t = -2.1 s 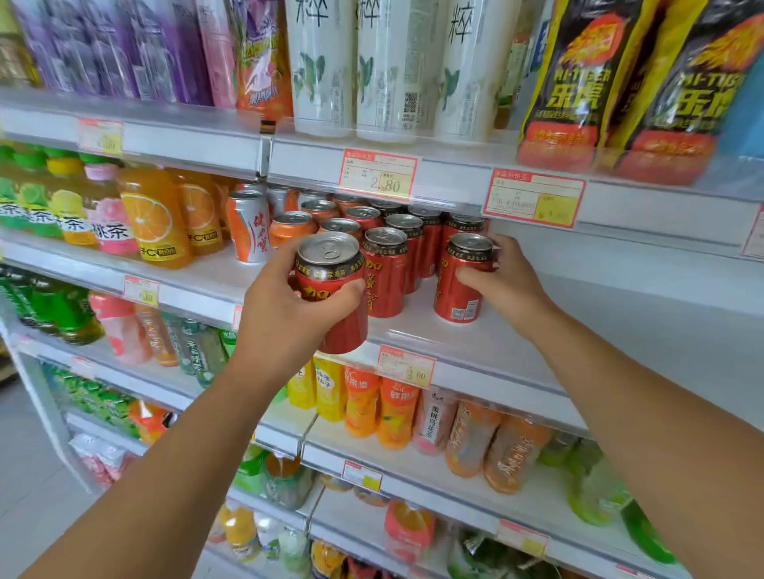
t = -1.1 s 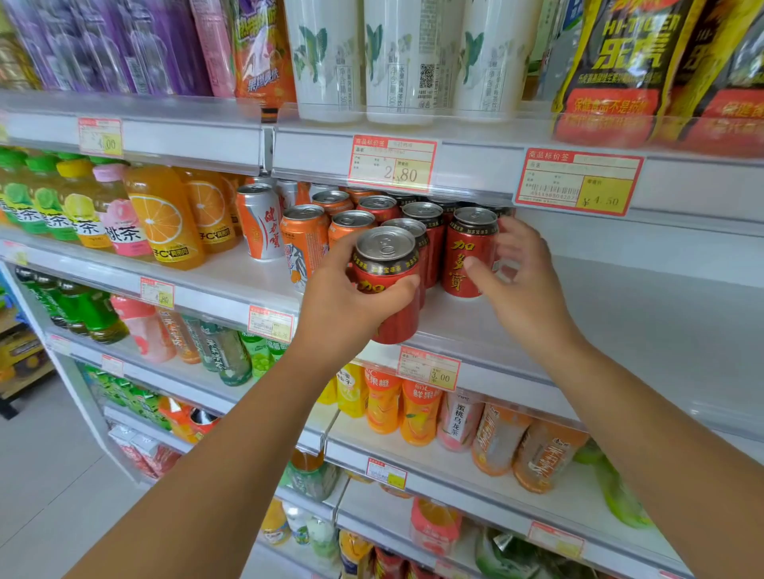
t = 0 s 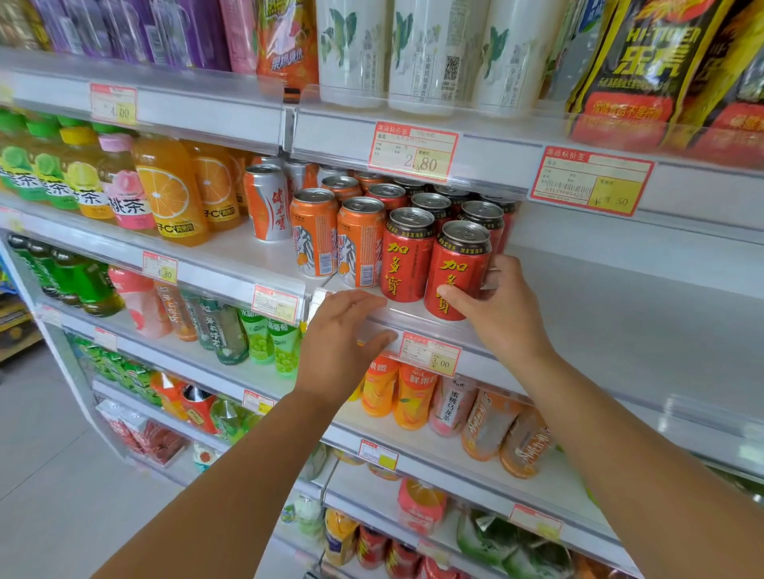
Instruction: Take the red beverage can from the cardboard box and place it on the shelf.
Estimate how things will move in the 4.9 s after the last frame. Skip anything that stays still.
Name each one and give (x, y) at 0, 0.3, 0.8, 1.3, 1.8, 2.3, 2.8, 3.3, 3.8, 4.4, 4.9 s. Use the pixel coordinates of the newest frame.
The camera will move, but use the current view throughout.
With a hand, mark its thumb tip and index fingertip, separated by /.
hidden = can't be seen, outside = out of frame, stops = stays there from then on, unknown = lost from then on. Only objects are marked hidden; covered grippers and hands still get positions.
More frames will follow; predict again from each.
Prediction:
red JDB can with black rim: hidden outside outside outside outside (305, 548) (424, 399) (578, 297) (561, 279) (542, 233) (537, 225)
red JDB can with black rim: hidden outside outside outside outside (255, 567) (310, 406) (444, 302) (449, 294) (443, 293) (452, 307)
left hand: (386, 337)/(380, 303) (332, 378)/(335, 352) outside outside outside outside/(265, 552) (358, 432)/(332, 350) (480, 301)/(452, 243) (480, 285)/(452, 234) (474, 282)/(448, 236) (486, 305)/(455, 252)
right hand: (438, 288)/(474, 260) (460, 360)/(471, 332) outside outside outside (298, 574)/(310, 526) (395, 446)/(449, 352) (548, 297)/(596, 251) (533, 302)/(572, 261) (528, 251)/(560, 223) (521, 240)/(555, 223)

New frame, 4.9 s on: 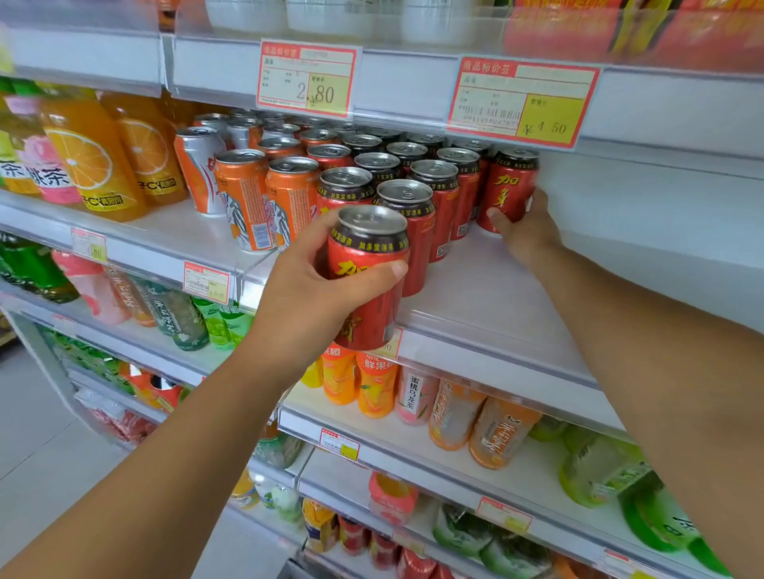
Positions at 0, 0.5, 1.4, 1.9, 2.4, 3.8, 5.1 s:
red JDB can with black rim: (368, 277) (445, 256) (502, 213) (498, 205) hidden hidden (488, 191)
red JDB can with black rim: outside outside outside outside outside outside (507, 244)
red JDB can with black rim: outside outside outside outside outside outside (321, 273)
left hand: (408, 275)/(380, 213) (484, 250)/(450, 189) (391, 333)/(382, 296) (387, 328)/(377, 286) outside outside (358, 281)/(334, 219)
right hand: (489, 209)/(530, 190) (456, 335)/(472, 223) (478, 235)/(522, 208) (480, 227)/(542, 205) (346, 540)/(340, 531) outside (492, 224)/(506, 206)

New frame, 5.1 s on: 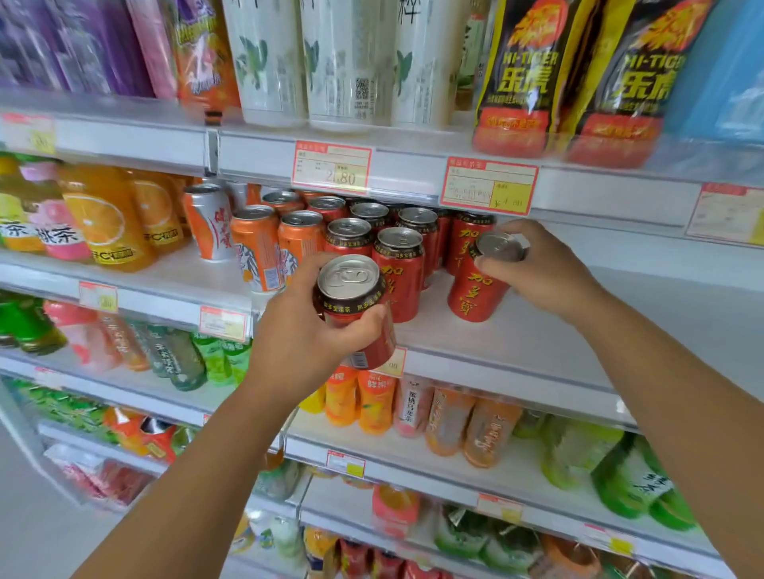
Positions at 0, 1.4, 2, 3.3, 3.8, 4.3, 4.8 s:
red JDB can with black rim: (486, 276) (466, 235) stops
red JDB can with black rim: (356, 310) (431, 290) (464, 289) (453, 276) stops
left hand: (386, 315)/(360, 268) (459, 296)/(433, 248) (395, 350)/(379, 322) (317, 417)/(312, 385) outside outside outside
right hand: (472, 260)/(482, 248) (415, 324)/(439, 262) (432, 307)/(478, 259) (403, 417)/(410, 385) outside outside outside

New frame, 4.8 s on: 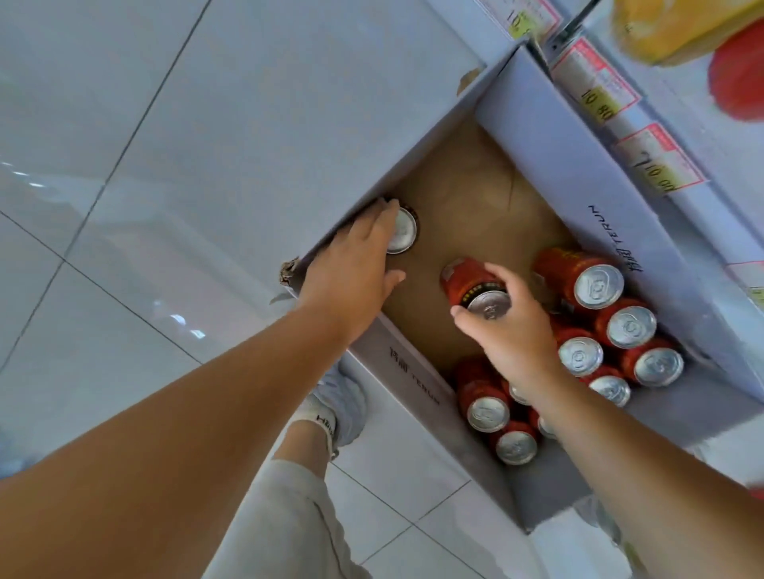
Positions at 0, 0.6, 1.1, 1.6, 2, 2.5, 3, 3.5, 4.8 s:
red JDB can with black rim: (476, 293) (584, 312) hidden hidden hidden hidden hidden hidden hidden
red JDB can with black rim: (400, 230) (425, 244) hidden hidden hidden hidden hidden hidden hidden
left hand: (400, 269)/(389, 194) (442, 271)/(424, 206) unknown
right hand: (451, 310)/(480, 265) (547, 325)/(579, 265) unknown

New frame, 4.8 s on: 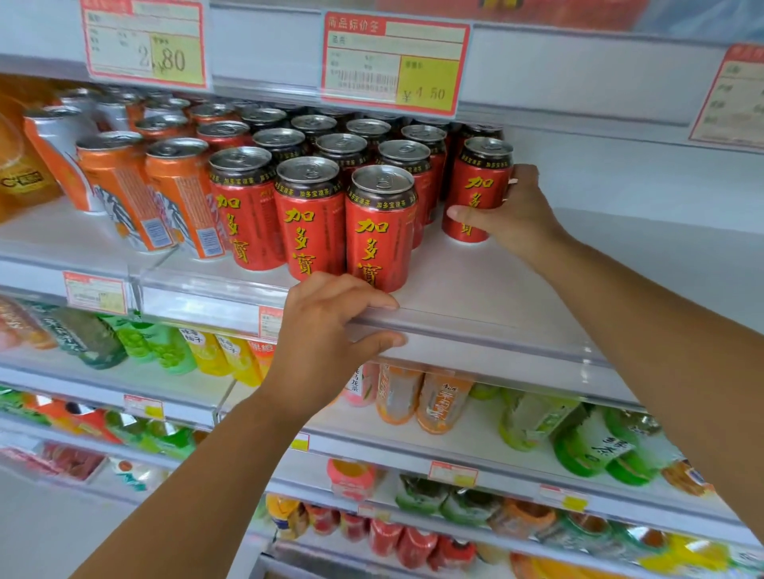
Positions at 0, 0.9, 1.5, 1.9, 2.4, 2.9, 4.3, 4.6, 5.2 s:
red JDB can with black rim: (477, 191) (476, 169) stops
red JDB can with black rim: hidden outside outside outside outside outside (477, 301) (510, 244) (488, 241)
red Wanglaoji can: outside outside outside outside outside outside (667, 321) (639, 265) (620, 252)
left hand: (405, 336)/(394, 306) (281, 408)/(283, 369) outside outside outside outside (535, 305)/(455, 188) (558, 228)/(481, 165) (513, 274)/(432, 205)
right hand: (451, 213)/(495, 176) (469, 293)/(466, 261) outside outside outside outside (627, 356)/(723, 237) (617, 271)/(658, 198) (616, 259)/(716, 194)

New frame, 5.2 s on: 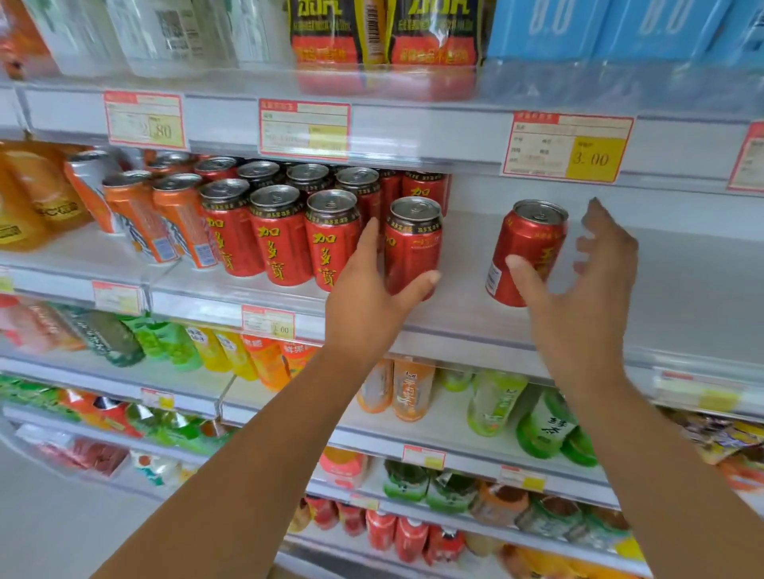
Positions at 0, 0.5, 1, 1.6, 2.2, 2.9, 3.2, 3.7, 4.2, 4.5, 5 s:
red JDB can with black rim: (412, 247) (406, 239) (407, 218) (399, 206) (399, 206) (399, 206) hidden hidden hidden hidden hidden
red Wanglaoji can: (525, 253) (525, 253) (525, 253) (514, 254) (390, 250) (358, 264) hidden hidden hidden hidden hidden
red Wanglaoji can: outside outside outside outside outside outside outside outside outside outside (180, 550)
red Wanglaoji can: outside outside outside outside outside outside outside outside outside outside (249, 514)
left hand: (435, 273)/(375, 219) (393, 330)/(374, 301) (393, 329)/(375, 304) (365, 326)/(343, 293) (351, 326)/(331, 294) (285, 397)/(276, 364) outside outside outside outside (206, 564)/(181, 520)
right hand: (509, 258)/(580, 205) (385, 260)/(432, 223) (393, 238)/(427, 214) (491, 287)/(531, 227) (364, 279)/(416, 222) (372, 370)/(381, 334) outside/(320, 578) outside outside outside (233, 554)/(239, 489)

